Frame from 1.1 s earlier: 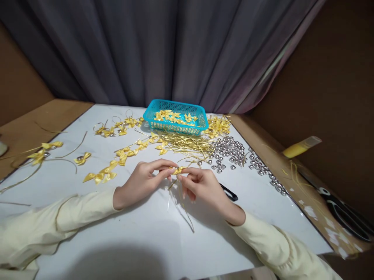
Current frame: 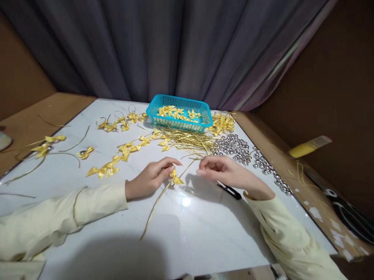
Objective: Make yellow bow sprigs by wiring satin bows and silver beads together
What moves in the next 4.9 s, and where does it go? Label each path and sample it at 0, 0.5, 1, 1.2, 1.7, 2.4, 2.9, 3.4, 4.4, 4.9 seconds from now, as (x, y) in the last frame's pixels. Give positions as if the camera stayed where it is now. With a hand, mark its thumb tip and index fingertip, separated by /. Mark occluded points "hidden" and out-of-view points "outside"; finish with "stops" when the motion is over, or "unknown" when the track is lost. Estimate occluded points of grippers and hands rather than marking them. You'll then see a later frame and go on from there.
yellow satin bow with gold wire and silver bead: (175, 177) (181, 171) (180, 172) (180, 172) (178, 174) (176, 176) stops
left hand: (172, 168)/(180, 166) (178, 166)/(178, 180) (181, 170)/(184, 170) (178, 168)/(180, 165) (176, 183)/(173, 184) (174, 180)/(170, 187) (172, 181)/(169, 188) (174, 185)/(170, 190) stops
right hand: (197, 175)/(201, 178) (188, 176)/(188, 184) (182, 177)/(186, 185) (183, 175)/(185, 184) (181, 177)/(184, 187) (180, 180)/(181, 188) (180, 178)/(184, 183) (177, 188)/(179, 190) (180, 181)/(177, 186) (174, 185)/(177, 188)

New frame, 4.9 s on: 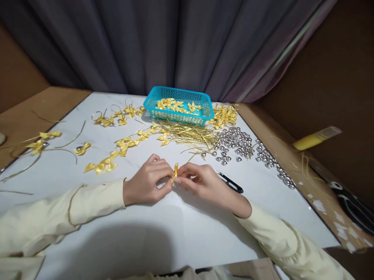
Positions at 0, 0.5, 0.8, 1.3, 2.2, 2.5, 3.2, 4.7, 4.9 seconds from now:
left hand: (173, 178)/(172, 183) (174, 178)/(173, 183) (174, 179)/(172, 185) (174, 178)/(170, 183) (173, 179)/(170, 186) (169, 160)/(169, 171) (177, 168)/(172, 178) (176, 170)/(165, 186) (176, 171)/(168, 185)
right hand: (174, 180)/(176, 183) (182, 180)/(179, 182) (178, 180)/(177, 183) (180, 181)/(181, 186) (179, 179)/(177, 179) (179, 174)/(181, 173) (180, 178)/(179, 181) (175, 182)/(181, 186) (179, 182)/(181, 186)

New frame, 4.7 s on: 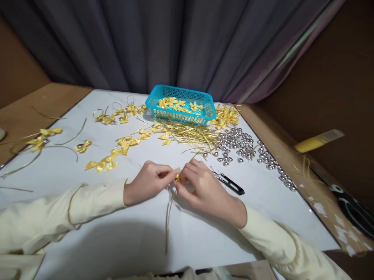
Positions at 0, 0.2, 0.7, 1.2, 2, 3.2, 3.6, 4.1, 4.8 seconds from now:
small black thread snips: (229, 182) (229, 182) (229, 182) (229, 182) (229, 182) hidden hidden hidden (229, 174)
left hand: (178, 170)/(166, 186) (178, 172)/(170, 186) (177, 172)/(170, 185) (177, 170)/(174, 182) (177, 171)/(173, 182) (180, 173)/(178, 178) (182, 173)/(178, 180) (183, 170)/(182, 176) (182, 173)/(179, 180)
right hand: (176, 183)/(183, 187) (180, 182)/(183, 186) (181, 179)/(182, 185) (182, 177)/(184, 183) (189, 180)/(187, 188) (189, 182)/(188, 191) (192, 184)/(194, 192) (187, 178)/(189, 185) (244, 183)/(237, 184)

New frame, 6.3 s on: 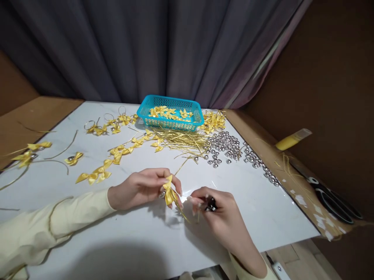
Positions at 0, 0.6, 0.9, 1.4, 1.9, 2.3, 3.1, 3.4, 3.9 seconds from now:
yellow satin bow with gold wire and silver bead: (169, 191) (172, 192) (171, 200) (167, 210) (167, 226) (175, 200) (177, 200) (177, 200) (177, 196)
small black thread snips: (210, 204) (216, 205) (218, 204) (218, 208) (213, 205) (222, 205) (197, 206) (192, 206) (188, 206)
left hand: (170, 182)/(172, 189) (178, 196)/(184, 189) (177, 204)/(178, 203) (178, 198)/(170, 205) (175, 223)/(168, 226) (176, 196)/(178, 200) (175, 193)/(181, 195) (174, 194)/(181, 196) (176, 189)/(182, 192)
right hand: (195, 202)/(191, 208) (202, 204)/(198, 211) (200, 200)/(200, 210) (201, 204)/(199, 212) (198, 202)/(195, 206) (203, 205)/(209, 204) (190, 208)/(198, 220) (187, 208)/(197, 223) (186, 204)/(189, 223)

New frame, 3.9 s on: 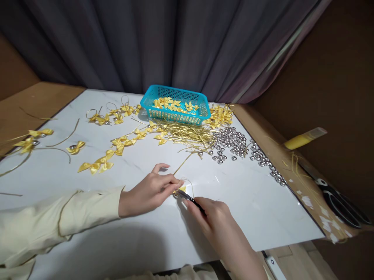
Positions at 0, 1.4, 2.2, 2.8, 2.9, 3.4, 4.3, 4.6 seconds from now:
yellow satin bow with gold wire and silver bead: (180, 191) (179, 186) (178, 181) (176, 184) (170, 182) (173, 183) (181, 191) (183, 201)
small black thread snips: (192, 201) (188, 196) (184, 191) (182, 190) (182, 188) (222, 187) (227, 185) (227, 185)
left hand: (180, 184)/(185, 187) (179, 180)/(185, 183) (181, 177)/(181, 185) (182, 179)/(181, 188) (180, 170)/(180, 178) (157, 152)/(151, 158) (181, 196)/(172, 208) (180, 210)/(166, 215)
right hand: (189, 200)/(192, 218) (186, 196)/(189, 212) (182, 191)/(184, 204) (177, 190)/(182, 202) (180, 193)/(185, 204) (214, 186)/(224, 194) (186, 198)/(186, 211) (191, 204)/(192, 221)

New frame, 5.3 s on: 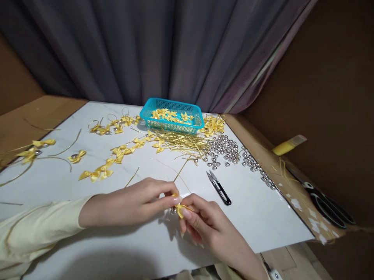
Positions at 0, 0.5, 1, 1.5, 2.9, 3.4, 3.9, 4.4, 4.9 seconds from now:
yellow satin bow with gold wire and silver bead: (178, 206) (174, 203) (172, 203) (174, 201) (176, 199) (180, 192) (180, 196) (181, 196) (182, 201)
left hand: (180, 199)/(175, 211) (178, 195)/(167, 209) (175, 195)/(163, 209) (180, 191)/(163, 205) (177, 188)/(167, 205) (178, 192)/(179, 192) (186, 195)/(184, 213) (179, 201)/(177, 200) (177, 196)/(181, 205)
right hand: (182, 207)/(180, 224) (188, 211)/(170, 203) (179, 209)/(168, 205) (180, 206)/(171, 199) (187, 203)/(177, 198) (193, 202)/(183, 192) (199, 212)/(187, 197) (198, 202)/(189, 201) (193, 206)/(187, 204)

